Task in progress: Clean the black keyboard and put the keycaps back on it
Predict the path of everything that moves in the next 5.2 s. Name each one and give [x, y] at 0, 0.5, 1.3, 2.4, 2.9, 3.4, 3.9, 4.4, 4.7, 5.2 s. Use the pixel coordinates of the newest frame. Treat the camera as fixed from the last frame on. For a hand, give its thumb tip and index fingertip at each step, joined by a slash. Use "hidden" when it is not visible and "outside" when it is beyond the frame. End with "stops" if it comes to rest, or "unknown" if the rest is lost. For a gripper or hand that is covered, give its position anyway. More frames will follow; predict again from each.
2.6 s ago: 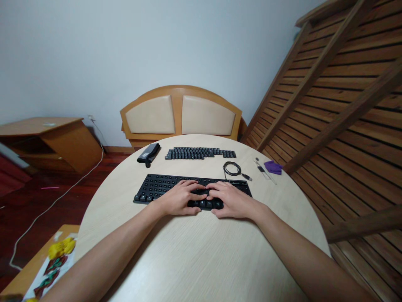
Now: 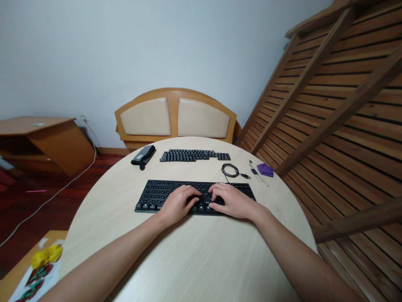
left hand: [198, 200]/[201, 198] [199, 203]/[202, 201] [199, 203]/[202, 201] [201, 206]/[204, 206] [201, 205]/[204, 205] [200, 206]/[203, 204] [200, 207]/[203, 204] [200, 207]/[201, 205] [199, 213]/[202, 203] [197, 216]/[199, 210]
right hand: [210, 207]/[213, 204] [208, 204]/[206, 204] [208, 204]/[203, 203] [208, 206]/[202, 207] stops

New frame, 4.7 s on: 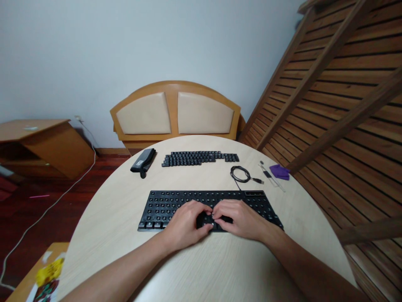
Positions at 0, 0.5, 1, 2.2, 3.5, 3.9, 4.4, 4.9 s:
black keycap: hidden hidden hidden [195, 168] [203, 206] [204, 210] [207, 216] [206, 215]
left hand: [209, 226]/[211, 215] [206, 230]/[208, 224] [205, 231]/[207, 226] [195, 171]/[196, 169] [202, 209]/[204, 206] [203, 214]/[206, 211] [205, 219]/[208, 216] [205, 218]/[205, 214]
right hand: [216, 219]/[214, 222] [218, 219]/[214, 221] [219, 218]/[214, 216] [217, 219]/[213, 223] [215, 219]/[212, 222] [215, 219]/[211, 221] [213, 220]/[210, 220] [210, 222]/[206, 215]

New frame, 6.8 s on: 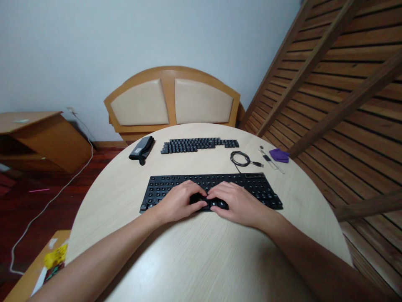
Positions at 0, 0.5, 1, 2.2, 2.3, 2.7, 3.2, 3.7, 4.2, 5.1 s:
black keycap: hidden hidden hidden [200, 155] [202, 155] [206, 172] [205, 193] [208, 195] stops
left hand: [205, 203]/[207, 197] [202, 216]/[208, 202] [200, 216]/[206, 203] [198, 156]/[200, 155] [199, 158]/[201, 157] [203, 174]/[207, 173] [204, 195]/[206, 191] [206, 198]/[207, 193] stops
right hand: [213, 207]/[207, 200] [213, 209]/[207, 203] [210, 208]/[211, 204] [216, 209]/[215, 200] [216, 209]/[215, 200] [216, 208]/[216, 200] [216, 207]/[211, 195] [217, 206]/[209, 195] [216, 206]/[208, 196] [216, 207]/[209, 200]

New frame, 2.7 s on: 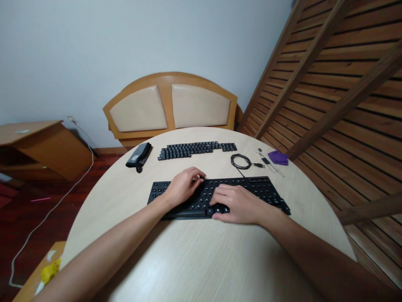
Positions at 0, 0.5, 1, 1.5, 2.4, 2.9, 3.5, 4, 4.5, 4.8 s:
black keycap: [203, 178] [203, 200] stops
left hand: [201, 180]/[204, 179] [201, 203]/[203, 198] [204, 205]/[205, 201] [203, 205]/[205, 203] [202, 206]/[206, 202] [203, 221]/[205, 206] [195, 225]/[205, 202] stops
right hand: [214, 216]/[214, 207] [214, 215]/[209, 202] [215, 214]/[207, 202] [214, 214]/[205, 204] [214, 215]/[207, 208] [214, 214]/[208, 209] [217, 219]/[206, 206] stops

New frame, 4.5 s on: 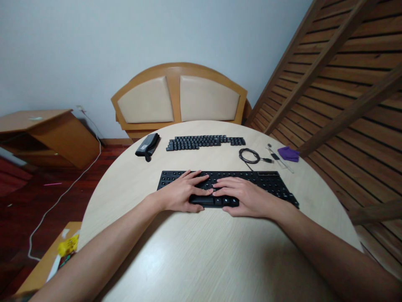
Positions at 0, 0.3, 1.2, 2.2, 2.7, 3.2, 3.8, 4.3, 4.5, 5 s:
black keycap: hidden hidden hidden hidden [198, 151] [196, 160] [202, 190] [202, 188] [203, 190] [207, 193]
left hand: [200, 211]/[214, 192] [200, 211]/[214, 192] [200, 211]/[213, 193] [201, 159]/[200, 149] [198, 155]/[200, 149] [194, 162]/[199, 162] [200, 192]/[207, 189] [199, 190]/[207, 184] [201, 191]/[207, 189] [204, 196]/[209, 192]

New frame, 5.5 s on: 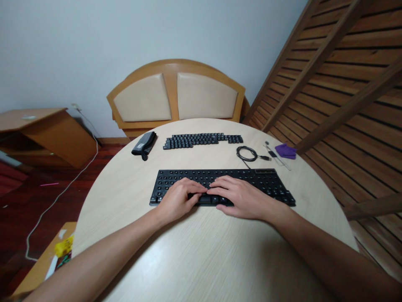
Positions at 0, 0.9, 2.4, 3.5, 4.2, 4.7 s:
left hand: [201, 193]/[210, 194] [200, 193]/[204, 191] [200, 194]/[207, 195] [192, 209]/[203, 191] stops

